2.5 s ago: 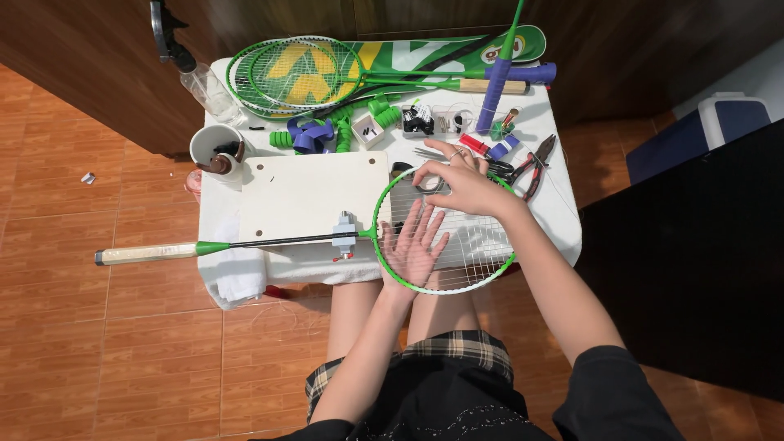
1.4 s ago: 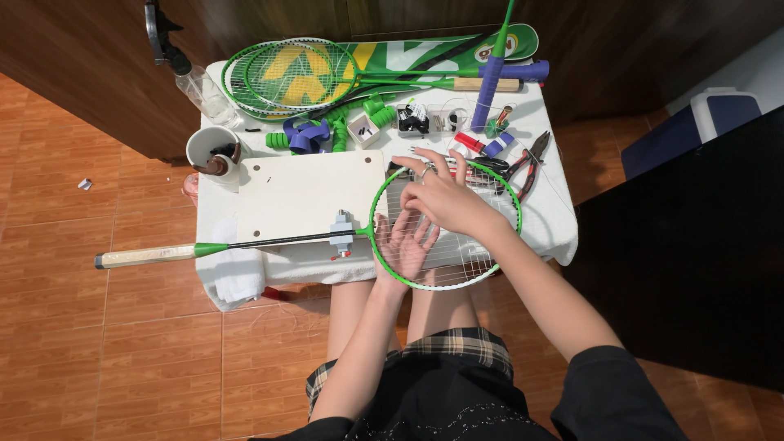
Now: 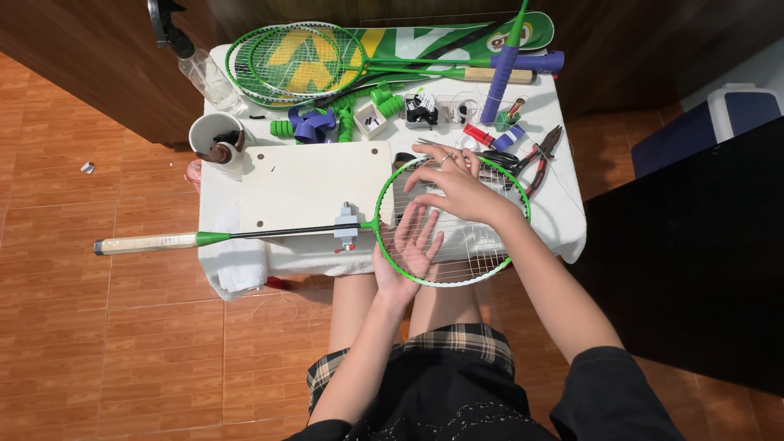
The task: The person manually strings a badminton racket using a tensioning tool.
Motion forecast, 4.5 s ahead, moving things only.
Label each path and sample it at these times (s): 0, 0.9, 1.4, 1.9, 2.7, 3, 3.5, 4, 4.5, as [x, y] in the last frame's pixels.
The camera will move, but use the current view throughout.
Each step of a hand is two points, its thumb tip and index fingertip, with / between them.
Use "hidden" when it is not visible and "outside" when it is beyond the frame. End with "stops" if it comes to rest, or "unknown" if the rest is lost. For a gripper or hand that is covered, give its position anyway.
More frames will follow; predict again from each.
thin white racket string: [410, 196] [413, 205] [410, 210] [415, 220] [409, 222] [407, 235] [416, 225] [410, 229] [406, 247]
left hand: [380, 222]/[414, 203] [383, 224]/[420, 211] [383, 236]/[415, 215] [385, 235]/[420, 221] [384, 243]/[415, 224] [383, 240]/[414, 234] [384, 239]/[422, 230] [388, 247]/[418, 231] [384, 249]/[409, 246]
right hand: [417, 206]/[413, 195] [416, 218]/[417, 206] [416, 223]/[412, 207] [421, 231]/[420, 229] [414, 234]/[410, 222] [411, 246]/[414, 239] [423, 234]/[420, 230] [418, 240]/[408, 218] [409, 258]/[412, 251]

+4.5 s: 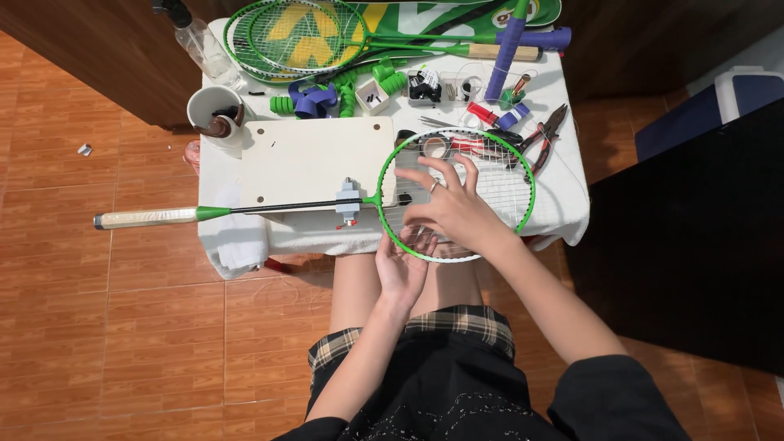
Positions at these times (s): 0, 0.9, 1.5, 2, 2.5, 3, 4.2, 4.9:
thin white racket string: [408, 223] [412, 217] [403, 236] [429, 224] [420, 229] [420, 244] [478, 256] [468, 227]
left hand: [385, 228]/[411, 224] [386, 230]/[418, 219] [374, 231]/[409, 231] [390, 232]/[428, 223] [389, 239]/[427, 232] [394, 239]/[427, 236] [479, 267]/[487, 272] [446, 235]/[467, 237]
right hand: [411, 232]/[415, 225] [419, 226]/[417, 216] [407, 242]/[408, 235] [434, 236]/[431, 232] [423, 237]/[418, 228] [435, 252]/[427, 244] [487, 254]/[485, 252] [483, 221]/[473, 216]

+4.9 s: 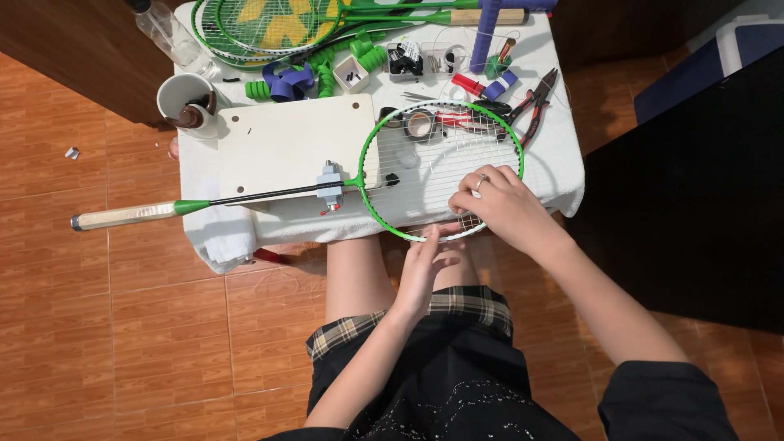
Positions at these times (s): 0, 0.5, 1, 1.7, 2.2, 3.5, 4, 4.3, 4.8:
thin white racket string: [458, 218] [455, 221] [459, 231] [482, 260] [521, 275] hidden [465, 247] [477, 257] [475, 261]
left hand: [436, 228]/[458, 228] [427, 225]/[456, 226] [460, 244]/[469, 240] [493, 289]/[495, 287] [434, 238]/[456, 238] [437, 247]/[450, 249] [456, 245]/[461, 238] stops
right hand: [472, 212]/[462, 207] [471, 212]/[462, 210] [469, 224]/[462, 224] [489, 286]/[497, 279] [770, 406]/[754, 423] unknown

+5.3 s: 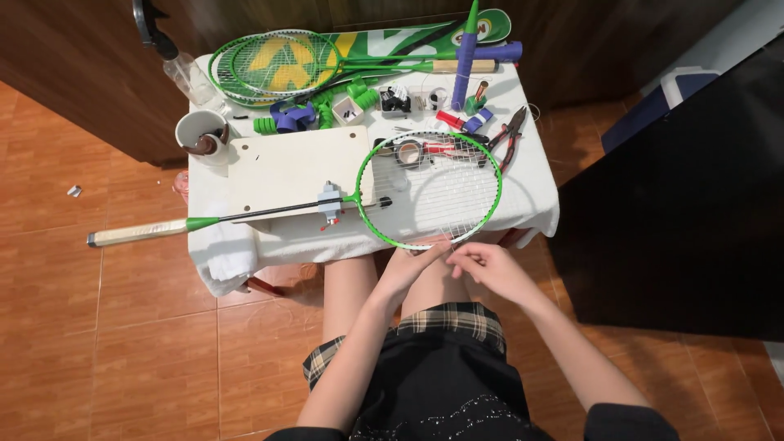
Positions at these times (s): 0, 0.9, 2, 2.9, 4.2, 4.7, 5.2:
thin white racket string: [452, 250] [486, 257] [464, 264] [471, 274] [480, 274] [464, 268] [483, 263]
left hand: [444, 246]/[450, 239] [448, 246]/[453, 239] [451, 249]/[455, 245] [451, 254]/[456, 251] [451, 256]/[456, 251] [453, 254]/[455, 246] [455, 247]/[471, 251]
right hand: [460, 259]/[451, 261] [518, 267]/[513, 264] [569, 307]/[572, 297] [560, 377]/[564, 382] [591, 372]/[593, 375] [471, 283]/[467, 283] [539, 287]/[532, 270]

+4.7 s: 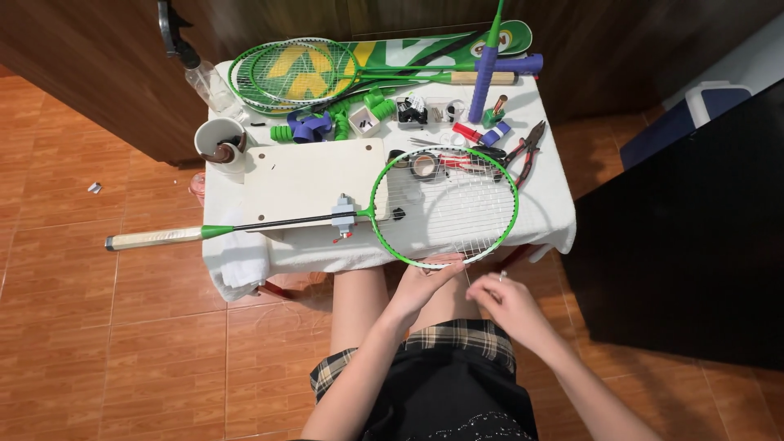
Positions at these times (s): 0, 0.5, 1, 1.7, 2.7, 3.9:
thin white racket string: [469, 281] [488, 276] [459, 205] [457, 205] [454, 223] [449, 208]
left hand: [458, 267]/[460, 258] [461, 260]/[477, 264] [494, 287]/[486, 283] [444, 258]/[443, 277] [442, 258]/[442, 276] [448, 263]/[444, 276]
right hand: [476, 296]/[471, 296] [546, 303]/[539, 284] [456, 150]/[460, 155] [458, 142]/[456, 148] [481, 218]/[459, 220] [471, 174]/[448, 175]

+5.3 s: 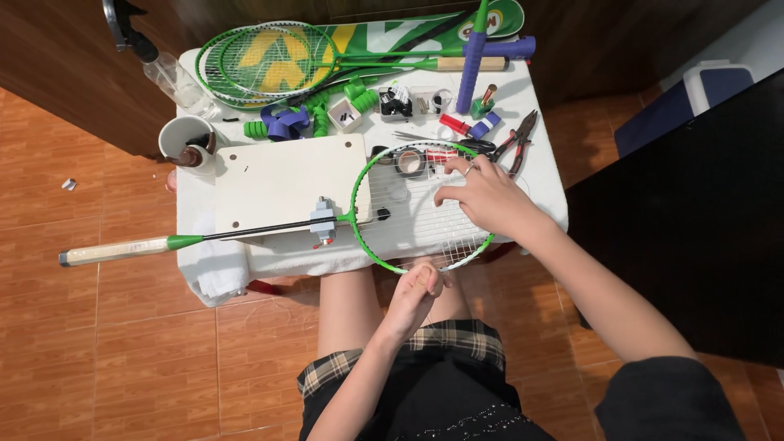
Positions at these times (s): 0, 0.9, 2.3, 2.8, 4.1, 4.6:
thin white racket string: [440, 218] [443, 241] [448, 287] stops
left hand: [428, 268]/[432, 288] [428, 270]/[429, 287] [440, 303]/[430, 303] [435, 297]/[436, 284] [396, 255]/[446, 256] [398, 259]/[438, 262]
right hand: [466, 204]/[442, 204] [469, 244]/[450, 240] [448, 301]/[457, 310] [448, 302]/[458, 309] [450, 289]/[460, 297] [450, 287]/[463, 295]

